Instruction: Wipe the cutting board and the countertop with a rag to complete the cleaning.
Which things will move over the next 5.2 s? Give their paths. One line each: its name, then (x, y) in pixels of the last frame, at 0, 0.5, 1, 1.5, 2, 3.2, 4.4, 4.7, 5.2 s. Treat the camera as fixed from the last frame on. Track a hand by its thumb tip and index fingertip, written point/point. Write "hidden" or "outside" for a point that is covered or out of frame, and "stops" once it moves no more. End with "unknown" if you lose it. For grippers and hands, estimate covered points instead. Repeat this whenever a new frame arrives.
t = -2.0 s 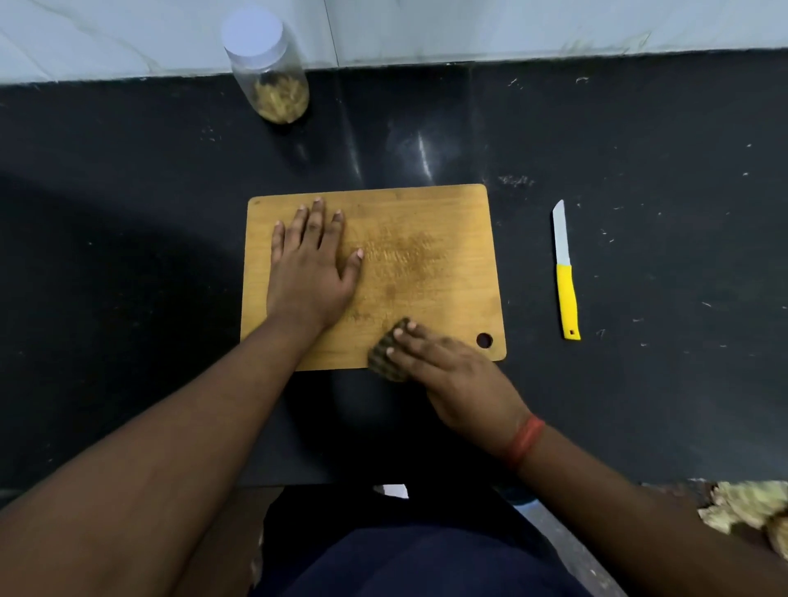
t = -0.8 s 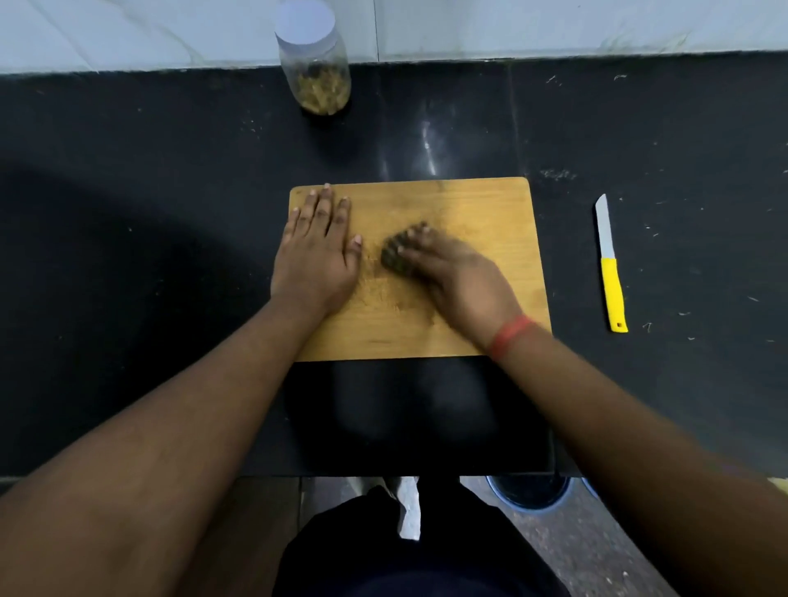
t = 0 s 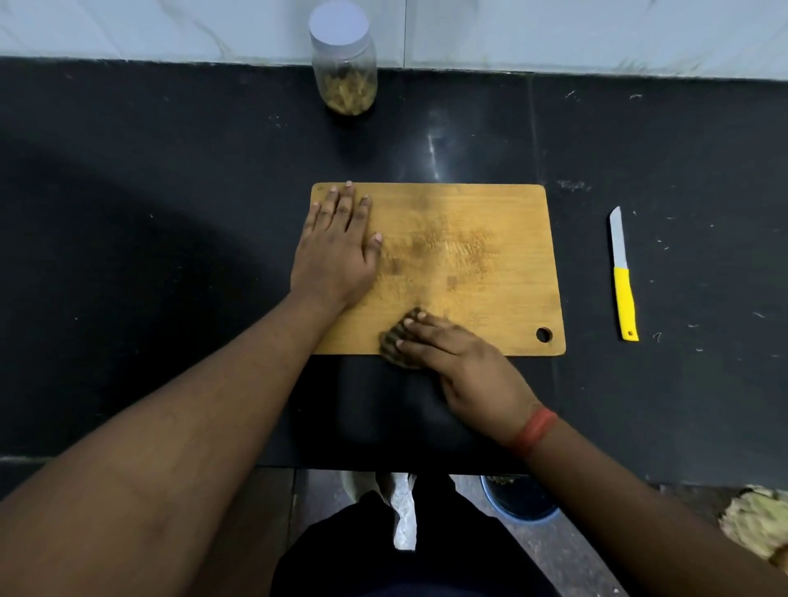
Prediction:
checkered rag: (404, 341) (396, 232) (403, 178) (363, 321) (322, 212) (327, 300) (373, 333) (462, 185) (372, 367)
left hand: (374, 233)/(359, 194) (350, 240)/(335, 202) (336, 247)/(324, 211) (333, 247)/(321, 211) (312, 270)/(305, 235) (309, 272)/(311, 231) (351, 279)/(335, 235) stops
right hand: (442, 362)/(402, 339) (415, 249)/(390, 216) (427, 202)/(405, 164) (391, 331)/(358, 318) (345, 226)/(318, 200) (353, 332)/(314, 299) (404, 365)/(363, 332) (478, 214)/(468, 169) (406, 380)/(368, 367)

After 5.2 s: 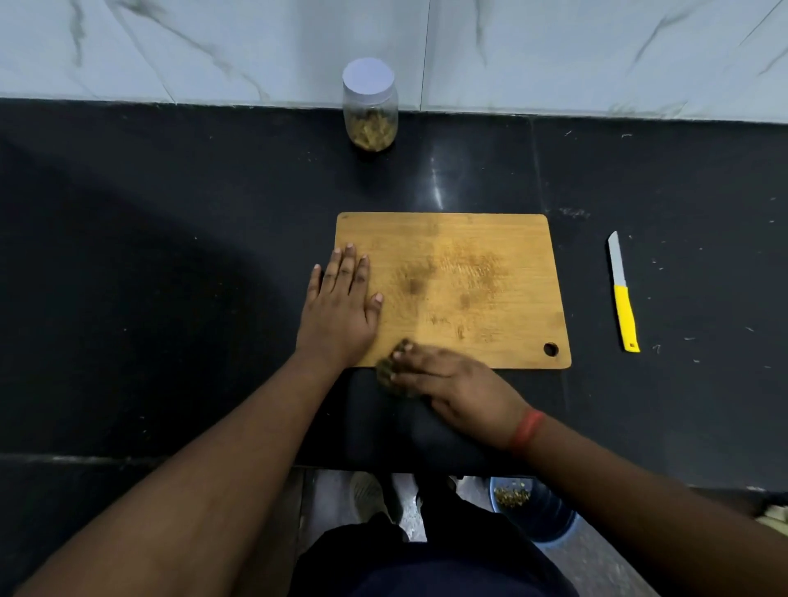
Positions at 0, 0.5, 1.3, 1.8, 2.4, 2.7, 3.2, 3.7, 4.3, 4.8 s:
wooden cutting board: (447, 286) (447, 286) (447, 286) (447, 286) (447, 286) (447, 286) (447, 286) (445, 290) (220, 310) (116, 335)
checkered rag: (396, 374) (413, 343) (456, 298) (511, 172) (506, 131) (516, 144) stops
left hand: (375, 293)/(359, 255) (375, 292)/(359, 255) (391, 286)/(374, 247) (473, 236)/(454, 200) (471, 241)/(453, 204) (471, 241)/(453, 204) (425, 270)/(404, 233) (370, 275)/(346, 252) (115, 355)/(102, 340) (55, 417)/(39, 410)
right hand: (429, 386)/(394, 374) (438, 380)/(406, 344) (471, 324)/(459, 284) (528, 193)/(517, 159) (483, 144)/(503, 113) (488, 149)/(511, 117) (522, 281)/(543, 246) (524, 269)/(543, 265) (262, 235)/(274, 211) (108, 244)/(101, 221)

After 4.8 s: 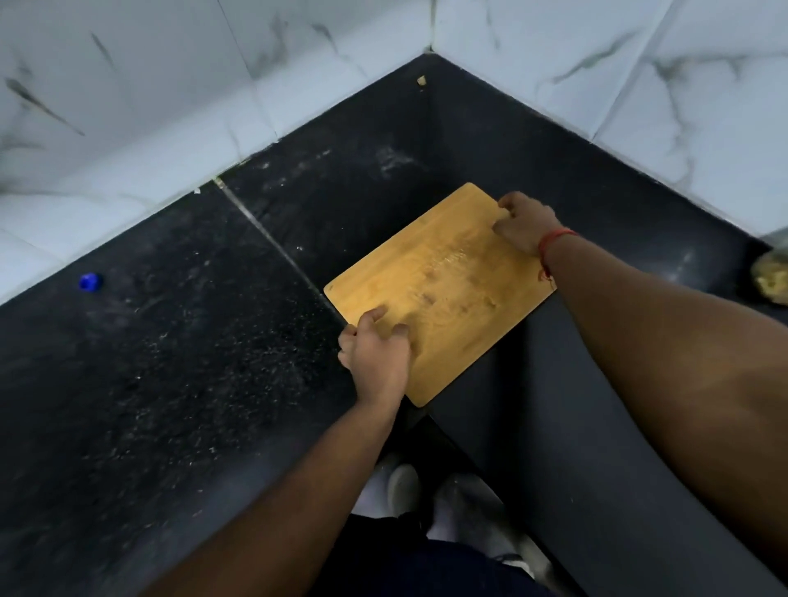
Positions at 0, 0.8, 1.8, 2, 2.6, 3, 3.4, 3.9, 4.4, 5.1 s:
checkered rag: outside outside outside outside outside outside outside outside (662, 566) (672, 567)
left hand: (399, 323)/(387, 307) (581, 340)/(552, 298) outside outside outside outside outside (701, 510)/(719, 457) (640, 484)/(651, 432) (663, 471)/(672, 423)
right hand: (499, 227)/(499, 205) (616, 320)/(632, 288) outside outside outside outside outside outside outside/(678, 557) outside/(683, 559)

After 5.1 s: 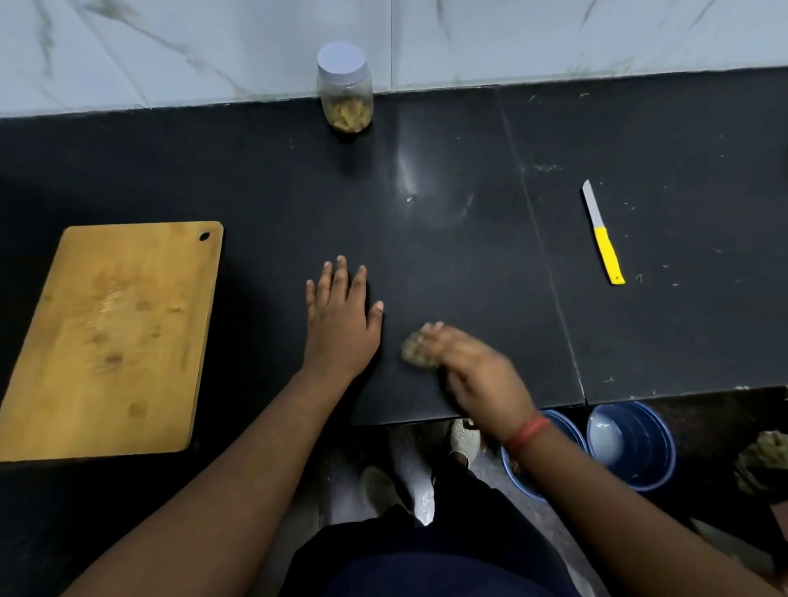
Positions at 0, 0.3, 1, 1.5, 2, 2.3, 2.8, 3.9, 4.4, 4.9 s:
checkered rag: (422, 350) (500, 211) (454, 193) (428, 172) (430, 223) (376, 292) (407, 299) (299, 300) (327, 295) (350, 312)
left hand: (374, 300)/(356, 264) (405, 266)/(385, 231) (396, 250)/(369, 222) (359, 265)/(330, 237) (318, 296)/(290, 267) (304, 318)/(277, 287) (303, 338)/(277, 305) (198, 382)/(166, 355) (232, 345)/(202, 318) (268, 288)/(239, 261)
right hand: (455, 367)/(417, 340) (515, 230)/(505, 196) (477, 213)/(451, 181) (446, 192)/(424, 168) (458, 245)/(432, 216) (410, 309)/(376, 283) (437, 328)/(411, 291) (332, 314)/(299, 282) (354, 304)/(329, 277) (369, 313)/(342, 297)

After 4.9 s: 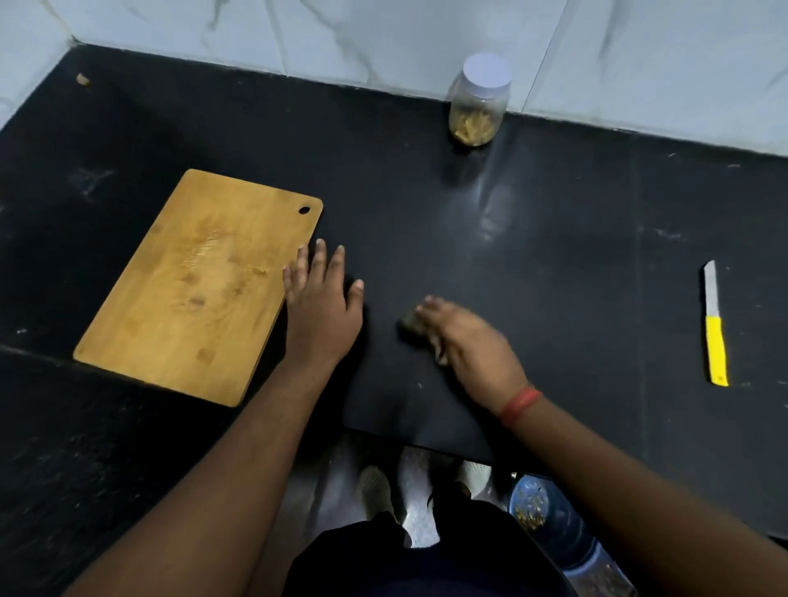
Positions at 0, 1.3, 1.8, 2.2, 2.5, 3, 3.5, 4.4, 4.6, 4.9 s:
checkered rag: (425, 326) (372, 273) (363, 207) (361, 304) (435, 307) (455, 348) (400, 392) (281, 397) (299, 413) (263, 391)
left hand: (354, 279)/(334, 245) (331, 300)/(309, 268) (291, 329)/(271, 295) (289, 348)/(271, 311) (305, 355)/(284, 316) (306, 410)/(279, 373) (305, 465)/(270, 429) (250, 433)/(221, 397) (232, 410)/(205, 373) (227, 394)/(206, 357)
right hand: (444, 333)/(421, 309) (402, 285)/(369, 263) (383, 222)/(364, 192) (402, 323)/(362, 297) (463, 337)/(440, 298) (475, 366)/(458, 322) (431, 394)/(405, 352) (332, 393)/(290, 375) (354, 415)/(307, 396) (308, 394)/(270, 372)

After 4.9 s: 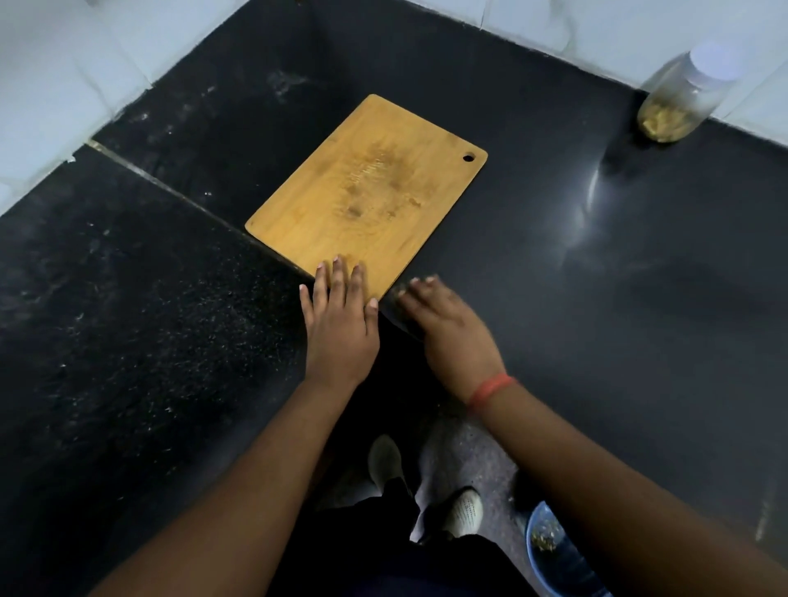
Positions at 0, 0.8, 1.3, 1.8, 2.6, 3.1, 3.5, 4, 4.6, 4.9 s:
wooden cutting board: (371, 195) (371, 195) (371, 195) (371, 195) (371, 195) (371, 195) (373, 200) (385, 193) (642, 259) (695, 300)
checkered rag: (410, 303) (646, 303) outside outside outside stops
left hand: (369, 297)/(356, 261) (586, 264)/(572, 228) (724, 231)/(712, 191) (714, 211)/(705, 176) (587, 205)/(570, 166) (393, 190)/(357, 173) (338, 214)/(296, 199) (305, 185)/(268, 195) (603, 173)/(571, 149) (666, 207)/(638, 181)
right hand: (431, 325)/(405, 293) (661, 332)/(653, 293) outside (761, 179)/outside (618, 183)/(642, 148) (441, 144)/(455, 120) (410, 121)/(430, 122) (440, 109)/(458, 129) outside/(770, 296) outside

